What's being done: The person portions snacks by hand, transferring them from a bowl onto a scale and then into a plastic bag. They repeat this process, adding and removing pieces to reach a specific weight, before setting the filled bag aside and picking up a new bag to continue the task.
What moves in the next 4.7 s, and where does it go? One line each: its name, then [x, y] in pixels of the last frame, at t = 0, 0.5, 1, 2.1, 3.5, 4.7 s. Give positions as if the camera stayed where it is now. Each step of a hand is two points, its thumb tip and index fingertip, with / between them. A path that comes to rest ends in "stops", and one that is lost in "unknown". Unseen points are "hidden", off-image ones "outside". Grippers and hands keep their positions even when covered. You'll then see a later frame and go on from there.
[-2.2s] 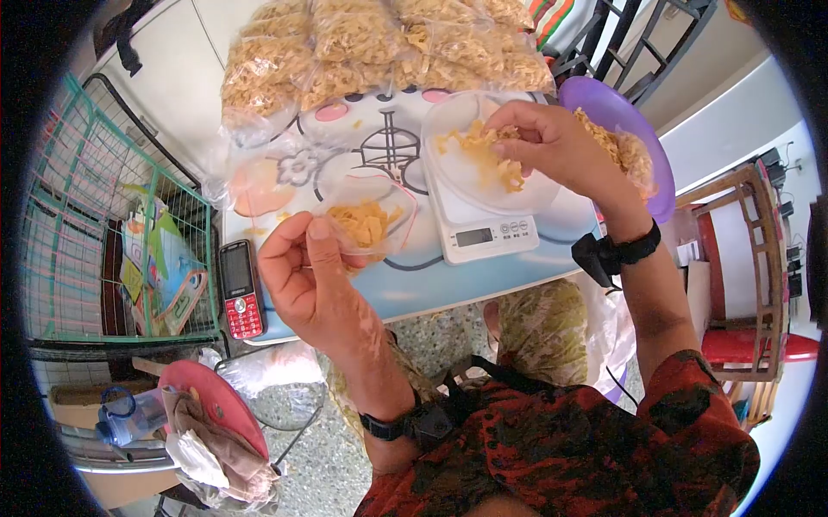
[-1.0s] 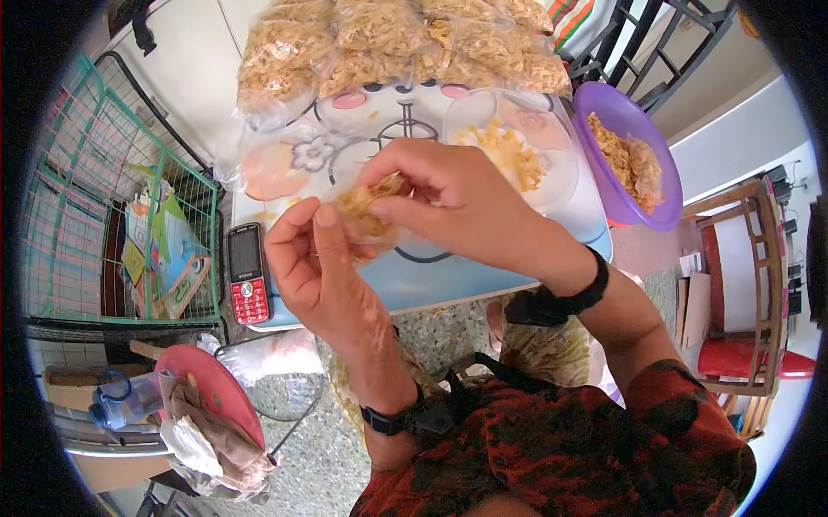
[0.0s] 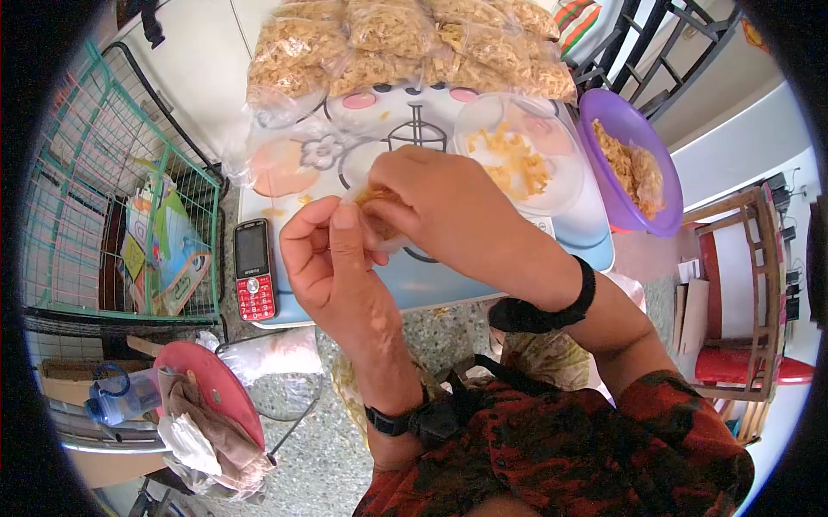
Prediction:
clear zip bag of snack strips: [376, 226] [372, 218] [388, 206] [396, 201] [410, 195] [414, 194]
small bunch of yellow snack strips: [514, 160] [514, 160] [514, 160] [497, 161] [538, 139] [531, 126]
left hand: [340, 209]/[328, 204] [336, 210]/[324, 204] [335, 211]/[322, 203] [342, 206]/[331, 196] [360, 202]/[350, 191] [369, 201]/[358, 189]
right hand: [386, 203]/[392, 188] [415, 244]/[403, 232] [541, 151]/[534, 136] [510, 178]/[490, 145] [532, 127]/[529, 126] [540, 124]/[529, 117]

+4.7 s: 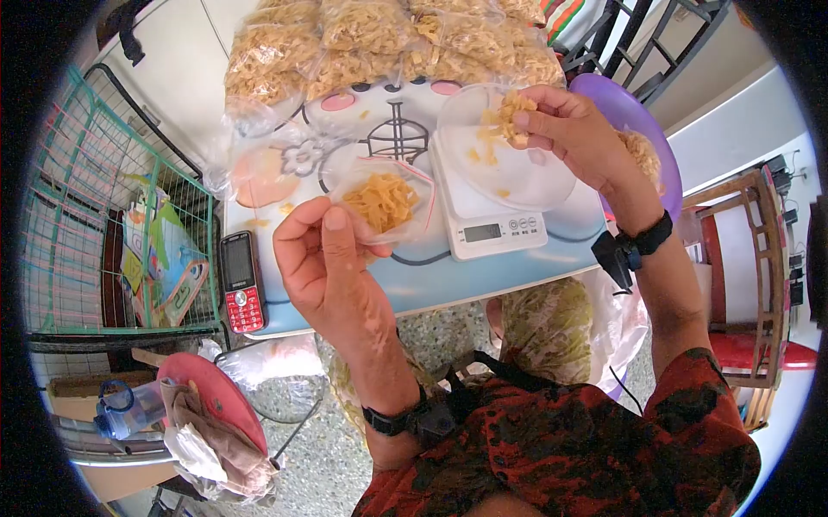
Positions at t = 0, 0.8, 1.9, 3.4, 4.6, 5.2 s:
clear zip bag of snack strips: [380, 203] [361, 215] [368, 234] [355, 246] [325, 248] [348, 230]
small bunch of yellow snack strips: [512, 118] [368, 206] [369, 224] [345, 223] hidden hidden
left hand: [334, 215]/[323, 202] [323, 214]/[314, 206] [327, 214]/[318, 203] [313, 227]/[303, 222] [270, 244]/[265, 236] [273, 244]/[264, 236]
right hand: [521, 115]/[510, 108] [403, 214]/[371, 196] [391, 224]/[380, 209] [380, 262]/[380, 245] [370, 267]/[355, 242] [479, 164]/[454, 144]

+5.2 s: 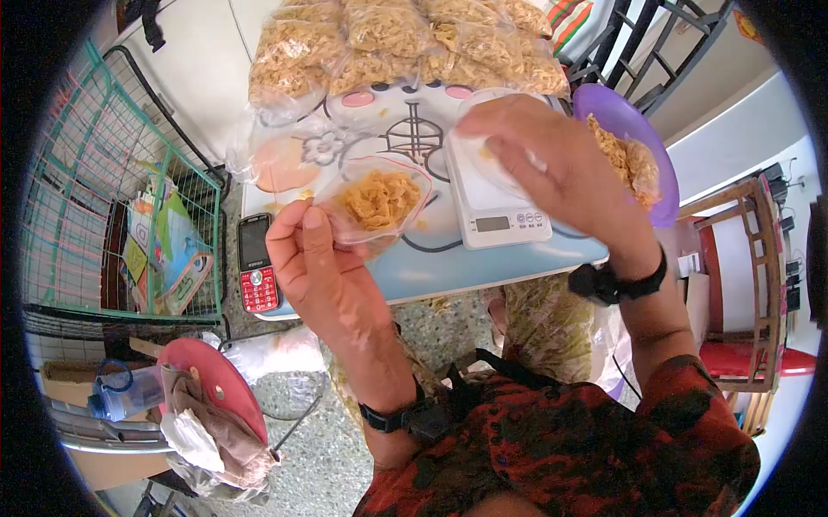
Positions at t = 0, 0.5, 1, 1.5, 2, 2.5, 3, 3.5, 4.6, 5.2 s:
clear zip bag of snack strips: [379, 203] [396, 192] [399, 193] [396, 194] [405, 193] [412, 190] [406, 194] [410, 190] [439, 279] [603, 381]
left hand: [308, 211]/[298, 205] [330, 201]/[319, 192] [334, 202]/[323, 192] [330, 208]/[318, 197] [341, 199]/[329, 189] [353, 194]/[343, 183] [343, 200]/[333, 189] [349, 197]/[339, 185] [358, 251]/[341, 228] [570, 358]/[563, 343]
right hand: [499, 150]/[478, 131] [514, 149]/[498, 136] [500, 160]/[487, 143] [502, 153]/[493, 142] [511, 145]/[512, 142] [459, 141]/[451, 134] [500, 160]/[513, 152] [505, 152]/[510, 151] [497, 248]/[498, 250] [649, 360]/[642, 359]

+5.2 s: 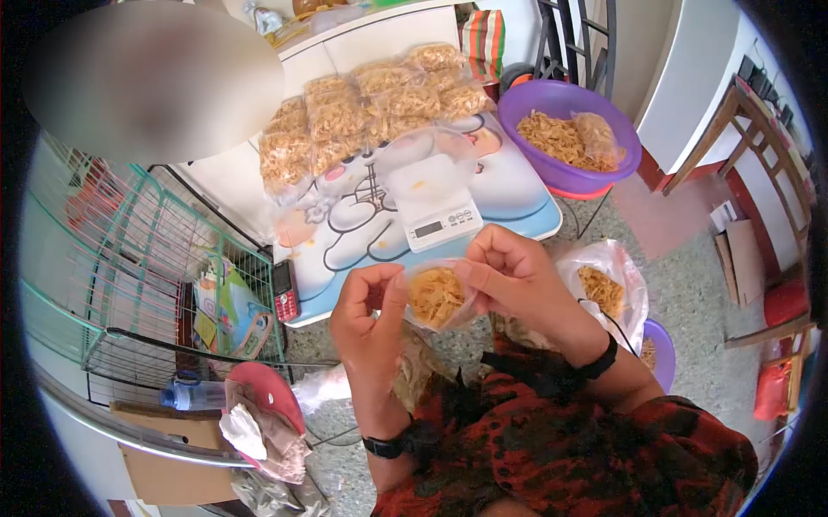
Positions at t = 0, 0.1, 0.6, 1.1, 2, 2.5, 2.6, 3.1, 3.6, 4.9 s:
clear zip bag of snack strips: [437, 295] [451, 299] [507, 301] [534, 309] [481, 276] [488, 242] [509, 212] [520, 19] [450, 49] [434, 71]
left hand: [401, 279]/[397, 271] [427, 277]/[425, 273] [511, 273]/[506, 273] [550, 292]/[540, 281] [427, 255]/[432, 258] [435, 231]/[449, 226] [411, 228]/[427, 224] [366, 248]/[362, 246] [370, 245]/[366, 241] [371, 240]/[367, 239]
right hand: [462, 267]/[474, 273] [476, 272]/[487, 276] [526, 271]/[532, 276] [557, 273]/[549, 268] [507, 353]/[527, 238] [492, 283]/[505, 201] [515, 247]/[523, 176] [515, 33]/[527, 2] [461, 58]/[458, 31] [447, 86]/[423, 68]

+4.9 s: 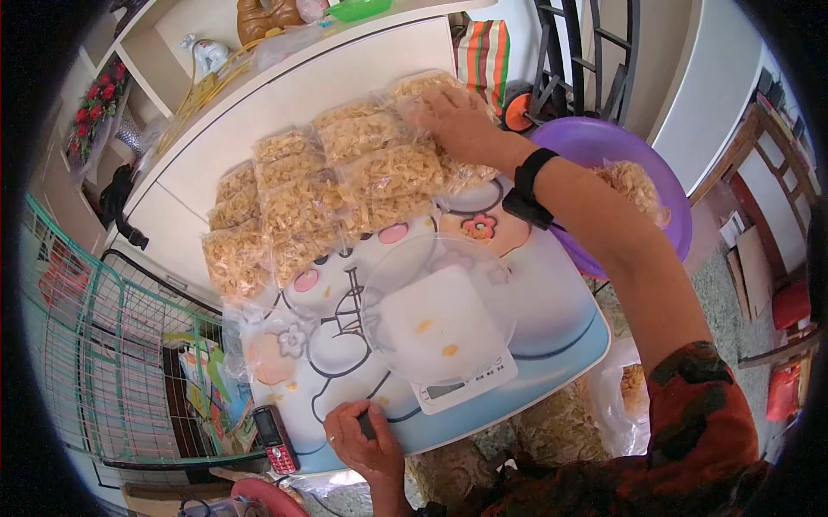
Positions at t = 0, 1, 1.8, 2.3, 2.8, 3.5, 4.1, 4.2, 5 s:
clear zip bag of snack strips: [427, 114] [445, 111] stops
left hand: [370, 409]/[365, 410] [372, 417]/[366, 415] [373, 427]/[366, 422] [377, 424]/[369, 421] [383, 418]/[371, 414] stops
right hand: [449, 141]/[413, 115] [524, 126]/[507, 92] [564, 470]/[555, 461] [650, 440]/[645, 443] [644, 422]/[645, 407] [612, 385]/[615, 366] [598, 370]/[599, 364] [597, 372]/[600, 365] [611, 366]/[613, 362]

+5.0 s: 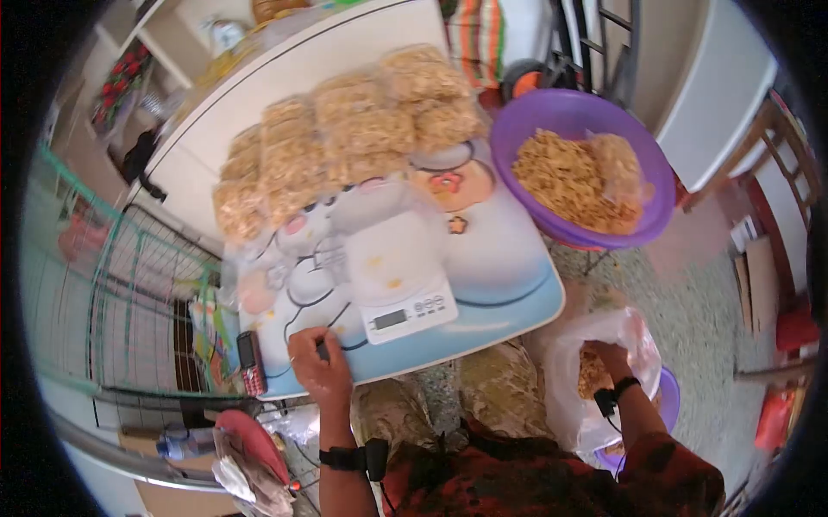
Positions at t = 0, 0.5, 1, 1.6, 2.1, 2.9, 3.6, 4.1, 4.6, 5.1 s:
large handful of yellow snack strips: hidden hidden hidden hidden hidden [611, 386] [615, 393] [622, 390] [645, 387] [653, 308]
left hand: [327, 337]/[324, 336] [325, 336]/[323, 336] [325, 337]/[323, 338] [332, 337]/[328, 337] [326, 337]/[321, 333] [326, 302]/[335, 304] [340, 299]/[343, 299] [313, 298]/[332, 297] [321, 308]/[338, 302] [325, 305]/[336, 303]
right hand: [588, 345]/[592, 342] [580, 348]/[583, 347] [583, 341]/[592, 339] [603, 334]/[594, 337] [615, 358]/[605, 353] [613, 368]/[604, 361] [616, 379]/[610, 368] [630, 379]/[623, 367] [657, 380]/[645, 363] [681, 299]/[641, 281]

